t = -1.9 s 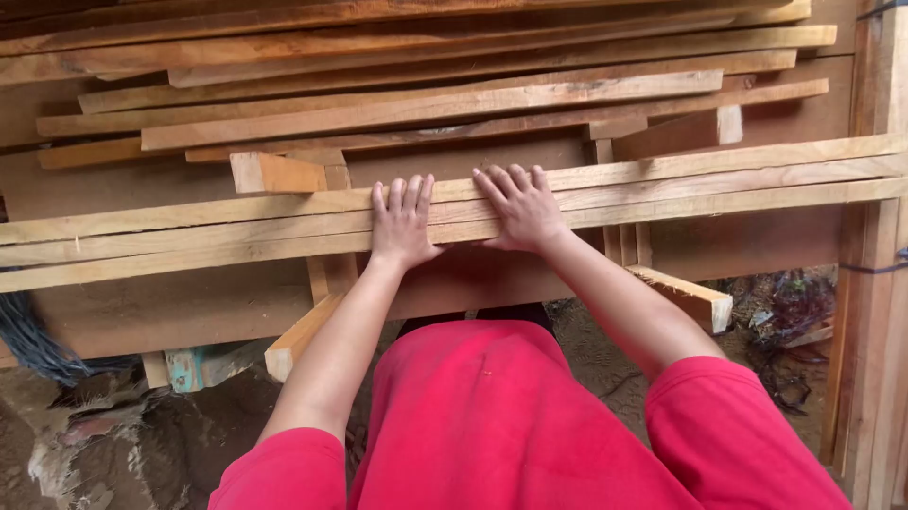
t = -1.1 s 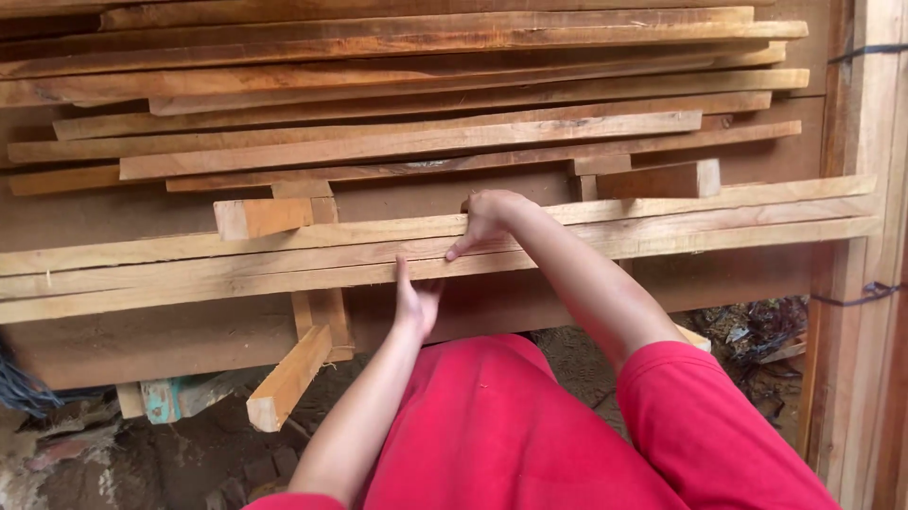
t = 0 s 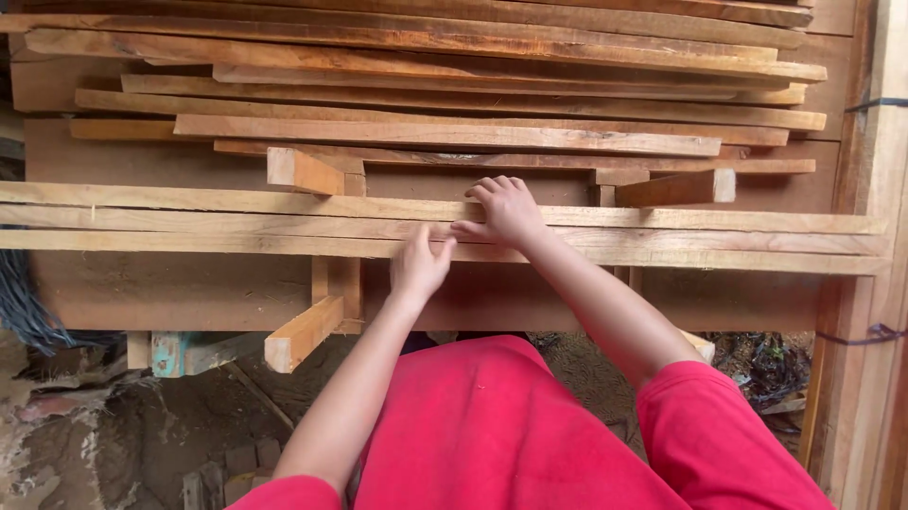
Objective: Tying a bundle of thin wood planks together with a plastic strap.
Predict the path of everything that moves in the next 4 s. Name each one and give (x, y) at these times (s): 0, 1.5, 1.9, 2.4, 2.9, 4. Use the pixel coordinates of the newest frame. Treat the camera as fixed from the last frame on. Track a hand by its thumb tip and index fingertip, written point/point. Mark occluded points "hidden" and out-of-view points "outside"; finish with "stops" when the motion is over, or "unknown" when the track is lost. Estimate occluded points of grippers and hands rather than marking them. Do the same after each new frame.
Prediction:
bundle of pale thin wood planks: (454, 231) (476, 218) stops
dark plastic strap: hidden hidden hidden hidden (36, 307) (64, 269)
left hand: (455, 245)/(437, 236) (37, 292)/(20, 277) outside outside (26, 311)/(22, 308) (47, 303)/(42, 299)
right hand: (461, 224)/(470, 195) (23, 296)/(18, 262) outside (37, 292)/(64, 287) (46, 308)/(55, 298) (107, 252)/(121, 248)

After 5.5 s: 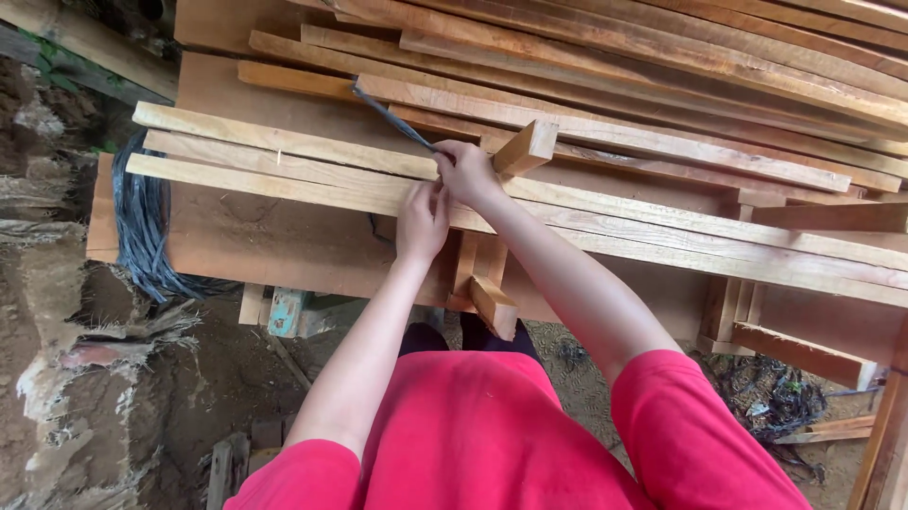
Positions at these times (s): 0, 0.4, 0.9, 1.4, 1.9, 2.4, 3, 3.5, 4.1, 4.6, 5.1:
dark plastic strap: (438, 163) (443, 165) (452, 151) (453, 182) (444, 194) (458, 210) (453, 208) (437, 182) (435, 176) (420, 178) (427, 171)
left hand: (446, 187)/(445, 192) (435, 194)/(407, 167) (429, 190)/(411, 169) (362, 221)/(384, 213) (393, 230)/(380, 238) (419, 238)/(413, 237) (452, 228)/(462, 224) (432, 201)/(435, 208) (439, 182)/(436, 192) (446, 206)/(441, 214) (435, 166)/(430, 176)
right hand: (436, 159)/(430, 150) (445, 166)/(447, 165) (452, 152)/(450, 149) (404, 132)/(426, 156) (407, 149)/(417, 155) (463, 195)/(446, 184) (442, 167)/(440, 166) (430, 141)/(425, 147) (451, 150)/(425, 139) (430, 174)/(423, 171) (433, 186)/(430, 186)

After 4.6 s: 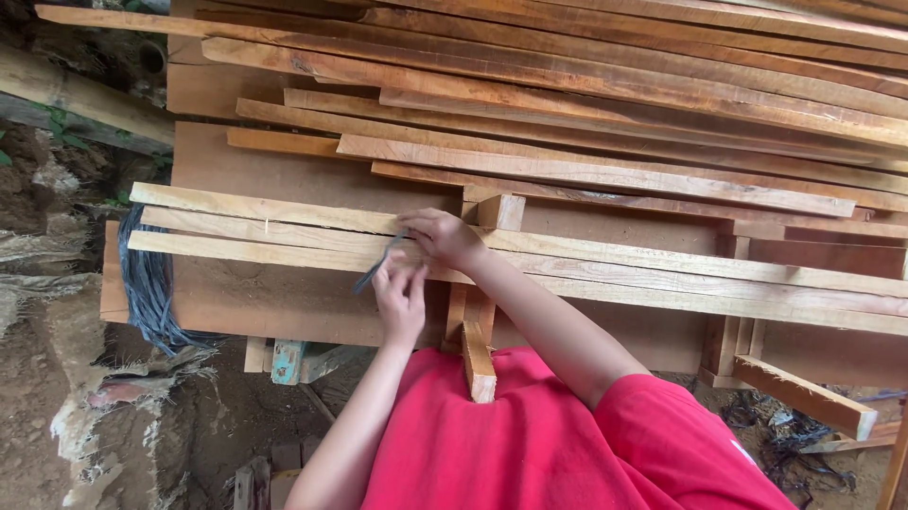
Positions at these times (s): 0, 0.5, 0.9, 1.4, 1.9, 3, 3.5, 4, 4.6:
dark plastic strap: (400, 238) (407, 229) (413, 237) stops
left hand: (426, 267)/(422, 275) (414, 226)/(410, 235) (400, 236)/(394, 221) (405, 233)/(408, 238) (419, 241)/(418, 240) (422, 207)/(419, 205) (411, 206)/(412, 209) (418, 221)/(415, 218) (414, 224)/(420, 222)
right hand: (411, 232)/(404, 228) (415, 242)/(413, 242) (414, 235)/(422, 243) (413, 230)/(419, 237) (411, 227)/(419, 222) (416, 230)/(423, 234) (418, 208)/(432, 228) (415, 207)/(418, 217) (414, 204)/(418, 220)

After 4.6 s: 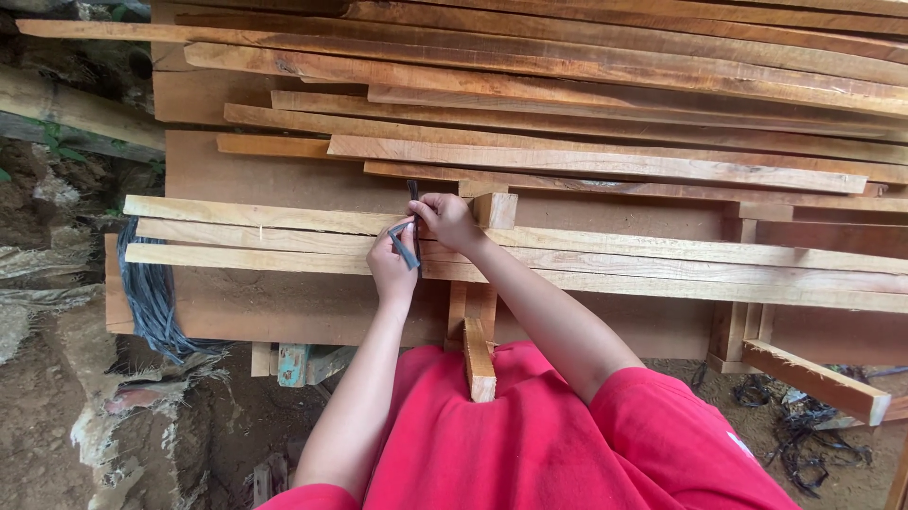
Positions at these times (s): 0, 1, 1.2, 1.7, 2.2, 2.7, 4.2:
left hand: (410, 225)/(416, 223) (417, 222)/(414, 220) (415, 220)/(411, 219) (392, 218)/(408, 219) (418, 243)/(423, 255) (414, 231)/(416, 255) (426, 236)/(422, 260)
right hand: (410, 204)/(415, 220) (417, 237)/(422, 229) (420, 226)/(421, 221) (410, 203)/(418, 218) (418, 192)/(432, 196) (421, 204)/(426, 213) (426, 190)/(426, 204)

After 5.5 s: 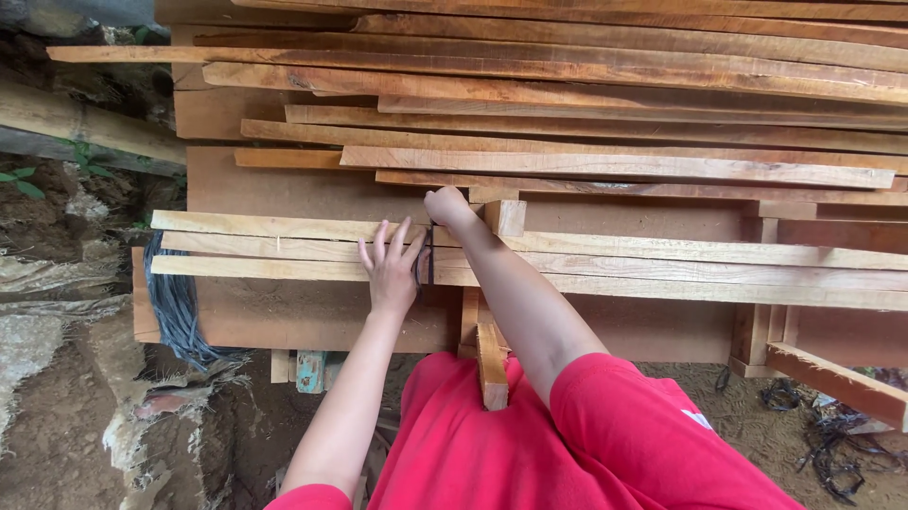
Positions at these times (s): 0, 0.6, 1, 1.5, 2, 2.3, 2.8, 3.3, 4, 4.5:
dark plastic strap: (431, 246) (432, 237) (436, 237) (437, 231) stops
left hand: (427, 251)/(424, 233) (437, 229)/(438, 236) (432, 235)/(434, 231) (428, 206)/(426, 214) (430, 182)/(434, 187) (423, 217)/(428, 213) (427, 213)/(427, 214) (432, 216)/(431, 216) (434, 211)/(429, 215) (434, 206)/(431, 211)
right hand: (421, 200)/(433, 215) (436, 217)/(438, 212) (433, 206)/(443, 221) (434, 202)/(430, 211) (433, 212)/(431, 214) (436, 205)/(432, 208) (435, 205)/(432, 213) (435, 215)/(434, 215) (431, 225)/(438, 223) (433, 213)/(437, 217)

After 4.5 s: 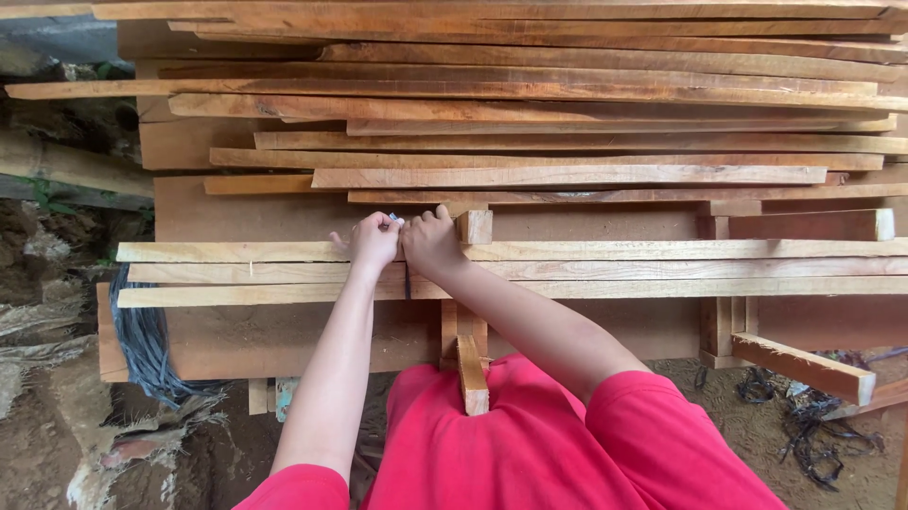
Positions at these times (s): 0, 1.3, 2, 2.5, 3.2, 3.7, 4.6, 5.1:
bundle of pale thin wood planks: (548, 269) (548, 269) (551, 271) (553, 267) (551, 258) (532, 255) stops
dark plastic strap: hidden hidden hidden hidden hidden hidden (105, 356) (152, 351)
left hand: (405, 224)/(402, 229) (399, 217)/(396, 222) (429, 280)/(401, 238) (417, 301)/(414, 247) (419, 301)/(401, 253) (178, 385)/(175, 377) (100, 366)/(96, 366) (181, 384)/(199, 371)
right hand: (404, 231)/(409, 235) (412, 252)/(412, 264) (435, 299)/(434, 260) (442, 309)/(433, 254) (409, 293)/(407, 269) (176, 372)/(182, 359) (108, 346)/(118, 339) (91, 326)/(102, 324)

